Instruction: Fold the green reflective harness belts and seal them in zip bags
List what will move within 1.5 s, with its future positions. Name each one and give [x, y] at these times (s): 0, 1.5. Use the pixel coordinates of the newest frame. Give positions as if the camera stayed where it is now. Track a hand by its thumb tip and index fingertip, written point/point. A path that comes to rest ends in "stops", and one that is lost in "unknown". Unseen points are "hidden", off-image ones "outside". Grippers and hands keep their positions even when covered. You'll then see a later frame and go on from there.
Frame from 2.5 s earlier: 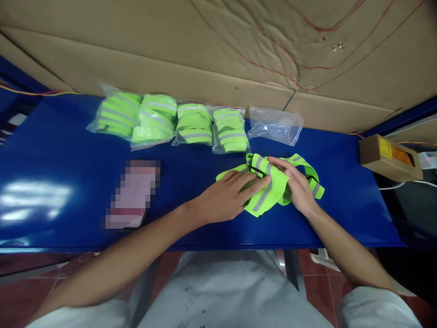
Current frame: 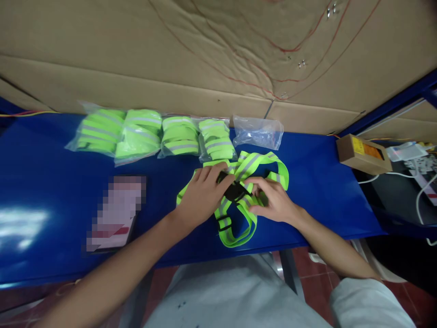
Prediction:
left hand: [219, 186]/[231, 180] [238, 195]/[241, 183]
right hand: [247, 212]/[245, 185] [241, 202]/[242, 177]

